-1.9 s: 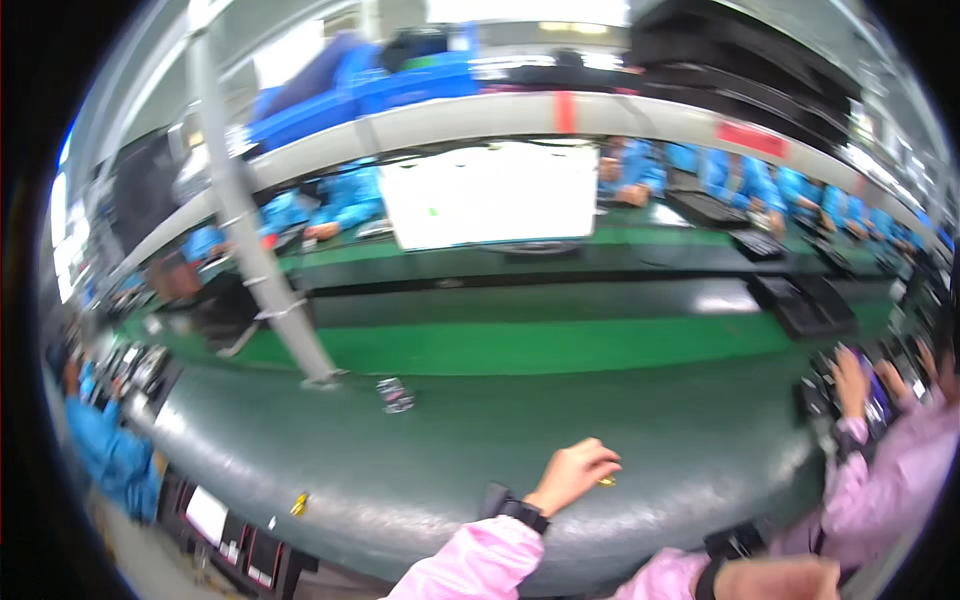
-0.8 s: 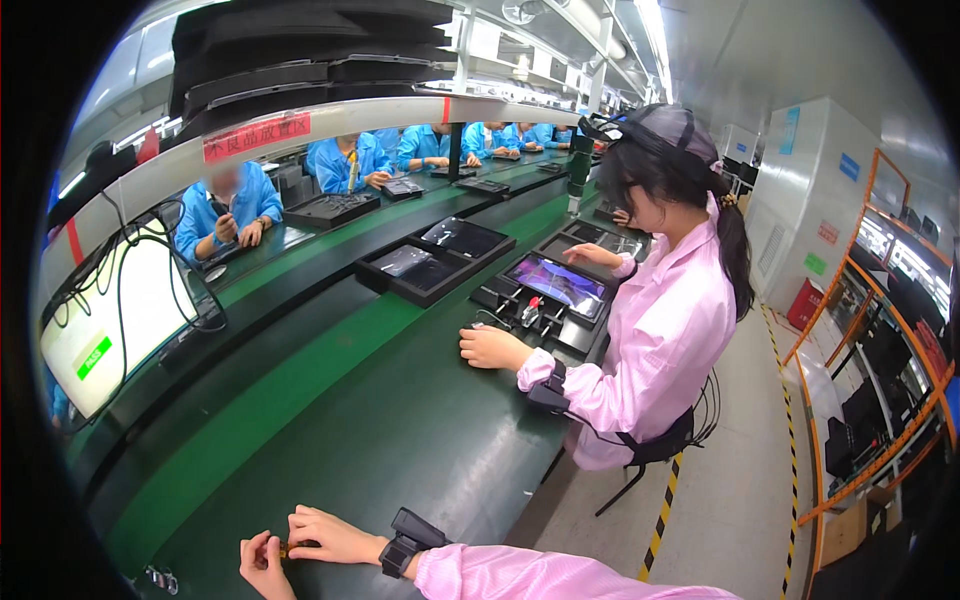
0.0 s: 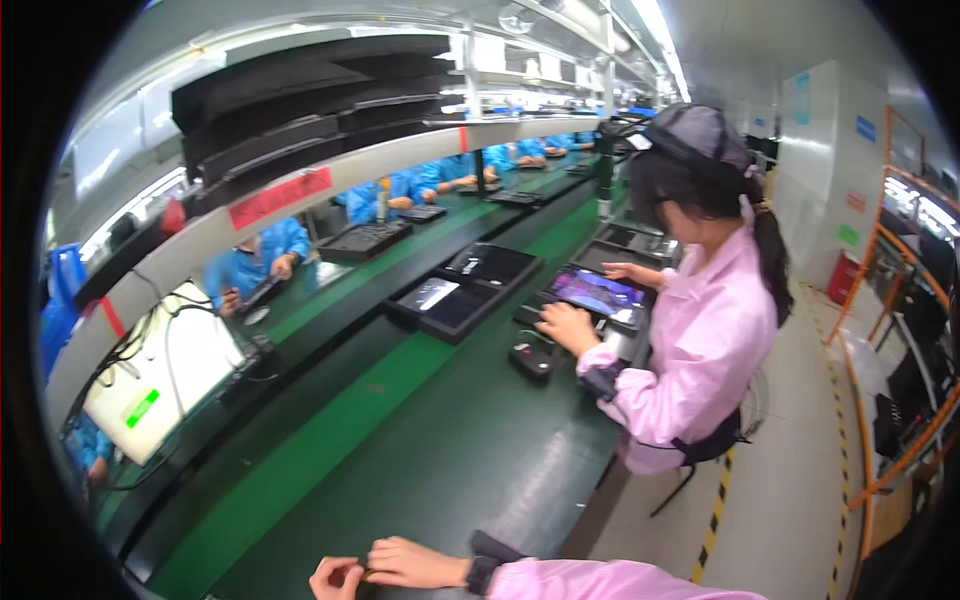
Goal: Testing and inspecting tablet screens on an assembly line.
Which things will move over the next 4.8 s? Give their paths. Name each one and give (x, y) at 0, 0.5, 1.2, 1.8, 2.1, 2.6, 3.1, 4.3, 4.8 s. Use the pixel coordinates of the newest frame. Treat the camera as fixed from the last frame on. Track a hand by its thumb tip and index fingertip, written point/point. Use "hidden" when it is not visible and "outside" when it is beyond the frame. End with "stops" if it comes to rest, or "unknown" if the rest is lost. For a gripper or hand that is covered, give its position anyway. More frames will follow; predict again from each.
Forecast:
black two-slot foam tray: (463, 289) (463, 289) (458, 298) (415, 345) (375, 428) (361, 590) stops
black tablet with screen film: (441, 301) (441, 301) (426, 316) (386, 372) (349, 464) outside outside outside outside
black tablet with screen film: (490, 265) (490, 265) (482, 274) (440, 309) (408, 381) (424, 547) (424, 547) (426, 574) (411, 578)
small yellow test dongle: hidden (540, 506) (542, 508) (545, 509) (541, 507) (541, 508) (520, 536) (538, 564) (588, 533)
small yellow test dongle: hidden (550, 494) (552, 499) (554, 502) (550, 498) (548, 494) (526, 525) (541, 551) (595, 520)
left hand: (352, 564)/(348, 557) (386, 395)/(381, 398) (436, 363)/(425, 353) (405, 431)/(390, 420) (386, 558)/(368, 543) outside outside outside outside
right hand: (379, 580)/(386, 573) (537, 506)/(539, 511) (538, 505)/(542, 507) (546, 506)/(554, 512) (544, 504)/(546, 512) (537, 505)/(526, 510) (521, 535)/(505, 522) (537, 560)/(517, 554) (596, 531)/(574, 539)

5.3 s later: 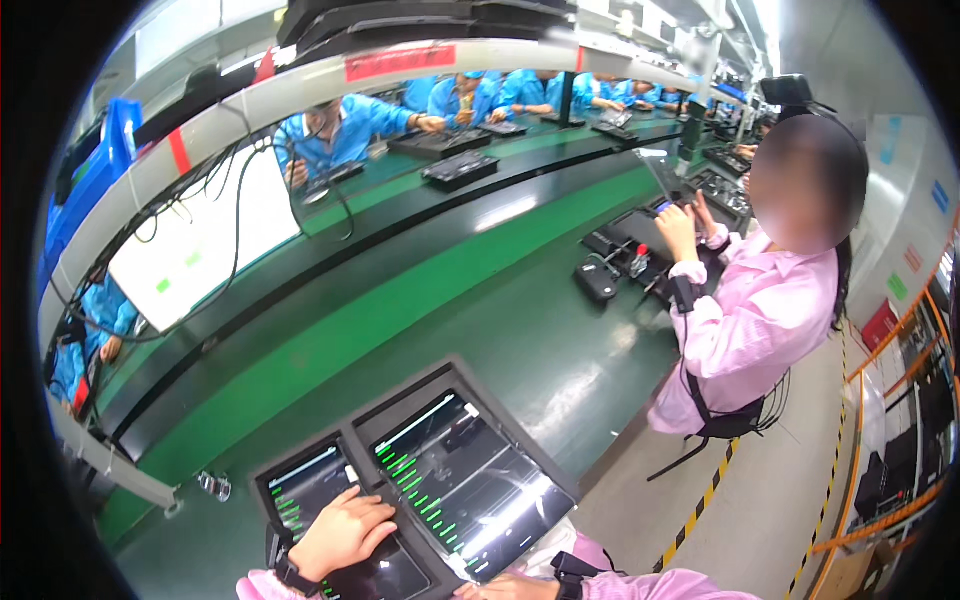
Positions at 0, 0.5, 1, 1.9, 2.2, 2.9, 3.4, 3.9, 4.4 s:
black tablet with screen film: (339, 525) (319, 481) (329, 458) (341, 497) (348, 528) (370, 542) (361, 543) stops
small yellow test dongle: hidden hidden hidden (478, 555) (521, 563) (498, 570) (494, 588) (482, 589) (472, 590)
small yellow test dongle: hidden hidden hidden (484, 549) (527, 555) (500, 559) (491, 575) (489, 568) (487, 561)
left hand: (395, 531)/(392, 515) (385, 497)/(376, 497) (369, 484)/(372, 477) (383, 500)/(375, 495) (386, 489)/(364, 489) (420, 519)/(411, 512) outside/(428, 587) (494, 599)/(487, 597) (477, 594)/(483, 597)
right hand: outside (463, 567)/(453, 561) (455, 548)/(451, 540) (478, 562)/(472, 559) (520, 561)/(507, 564) (505, 566)/(494, 562) (495, 583)/(488, 588) (502, 591)/(493, 589) (482, 571)/(476, 563)

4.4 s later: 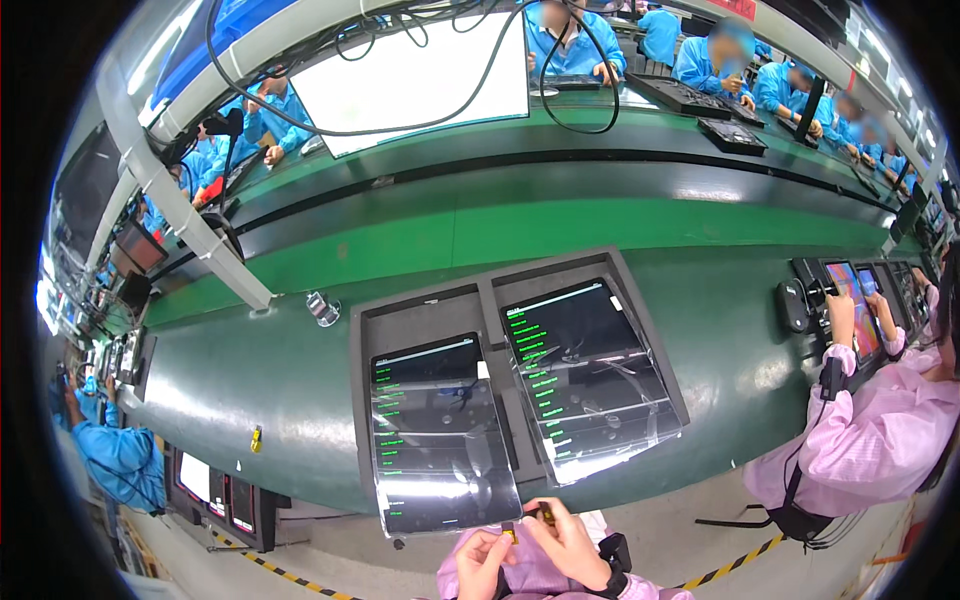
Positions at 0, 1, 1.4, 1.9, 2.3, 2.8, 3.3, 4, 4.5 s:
small yellow test dongle: (507, 532) (507, 532) (506, 527) (508, 530) (506, 524) (511, 523) (493, 511) stops
small yellow test dongle: (543, 514) hidden hidden hidden hidden hidden hidden (703, 410) (721, 430)
left hand: (508, 538)/(510, 545) (490, 529)/(499, 541) (486, 527)/(497, 530) (487, 536)/(477, 508) (496, 527)/(489, 503) (490, 525)/(496, 505) (477, 527)/(472, 497) (421, 529)/(376, 478) (396, 498)/(356, 450)
right hand: (532, 521)/(531, 510) (512, 522)/(507, 521) (511, 520)/(504, 514) (511, 522)/(506, 514) (513, 524)/(509, 513) (517, 525)/(517, 515) (537, 519)/(526, 513) (709, 411)/(687, 415) (721, 431)/(698, 437)

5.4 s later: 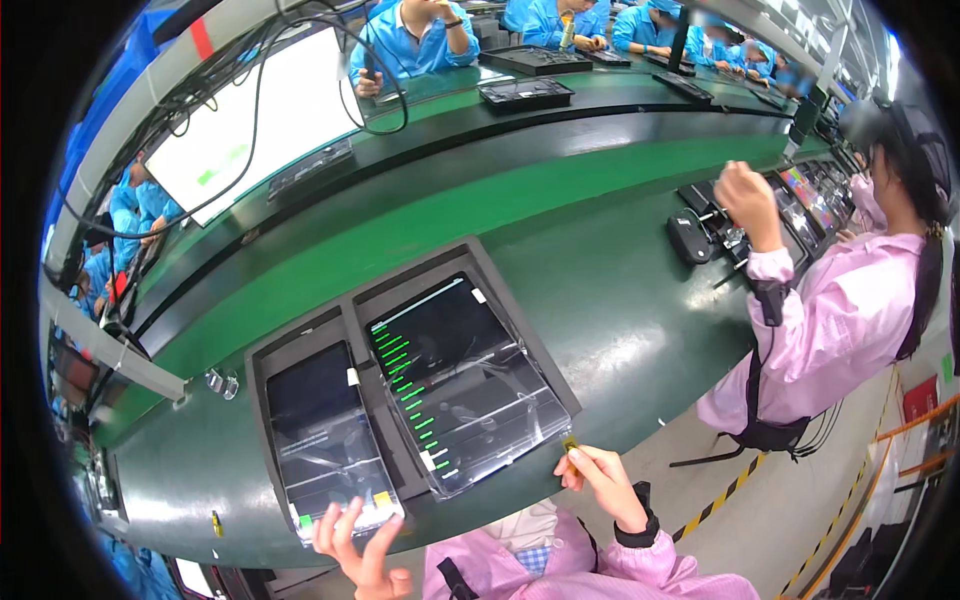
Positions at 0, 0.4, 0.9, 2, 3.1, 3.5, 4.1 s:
small yellow test dongle: (571, 449) (558, 443) (551, 441) (548, 439) (560, 440) stops
left hand: (403, 571)/(391, 513) (474, 563)/(462, 515) (535, 492)/(527, 462) (542, 447)/(542, 425) (249, 551)/(233, 531) (414, 583)/(410, 567) (217, 497)/(207, 481)
right hand: (574, 453)/(557, 472) (564, 451)/(548, 471) (554, 438)/(546, 462) (561, 430)/(558, 428) (475, 485)/(459, 466) outside/(393, 589) (478, 437)/(465, 413)

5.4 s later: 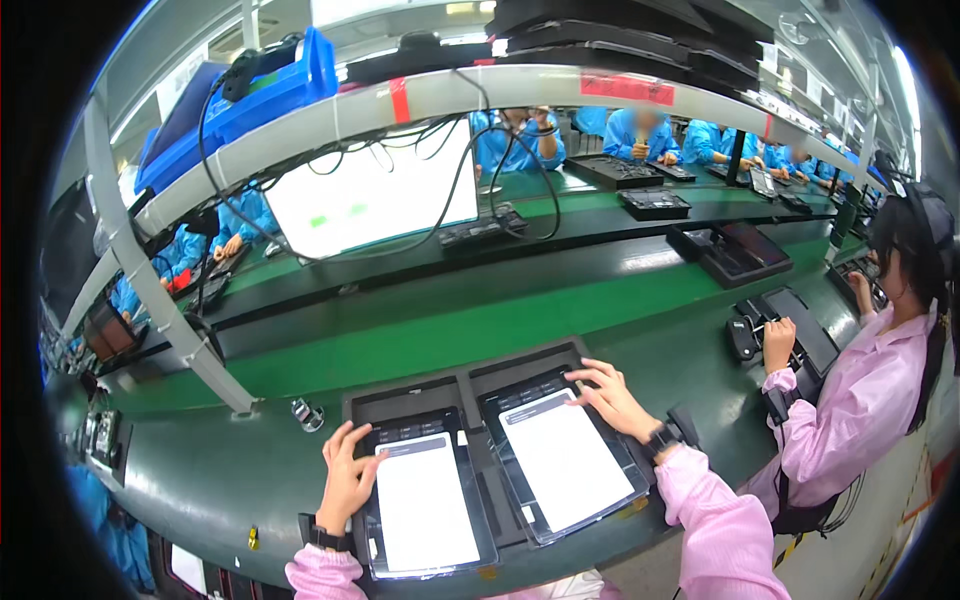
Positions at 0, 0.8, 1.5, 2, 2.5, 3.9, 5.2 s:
left hand: (377, 466)/(386, 459) (431, 522)/(436, 498) (450, 568)/(461, 539) (455, 567)/(458, 539) (469, 568)/(472, 553) (401, 498)/(410, 487) (550, 546)/(550, 511)
right hand: (586, 394)/(571, 402) (575, 415)/(571, 402) (556, 401)/(555, 390) (578, 407)/(573, 398) (632, 479)/(632, 434) (576, 452)/(565, 439) (646, 487)/(647, 488)

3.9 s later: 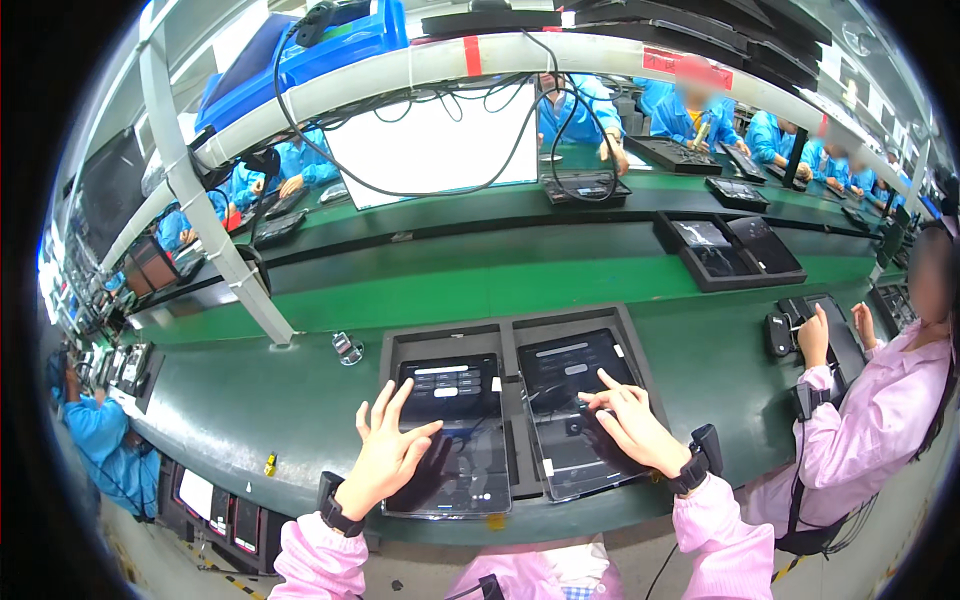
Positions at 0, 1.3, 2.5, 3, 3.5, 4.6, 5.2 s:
black two-slot foam tray: (514, 408) (514, 408) (514, 408) (508, 396) (478, 290) (456, 268) (439, 267)
black tablet with screen film: (449, 435) (449, 435) (449, 435) (441, 412) (424, 296) (413, 273) (393, 270)
black tablet with screen film: (586, 412) (586, 412) (586, 412) (578, 401) (528, 290) (500, 263) (487, 262)
small yellow test dongle: (497, 522) hidden (492, 522) (602, 427) (540, 299) (593, 327) (621, 337)
small yellow test dongle: hidden (658, 476) hidden (603, 439) (542, 308) (604, 320) (628, 338)
left hand: (427, 438)/(437, 430) (563, 509)/(569, 473) (464, 510)/(466, 478) (463, 484)/(463, 453) (433, 358)/(434, 332) (378, 292)/(375, 289) (322, 358)/(338, 340)
right hand: (604, 418)/(595, 404) (665, 466)/(666, 468) (501, 513)/(491, 514) (611, 431)/(614, 433) (544, 308)/(550, 313) (602, 335)/(594, 332) (631, 339)/(627, 340)

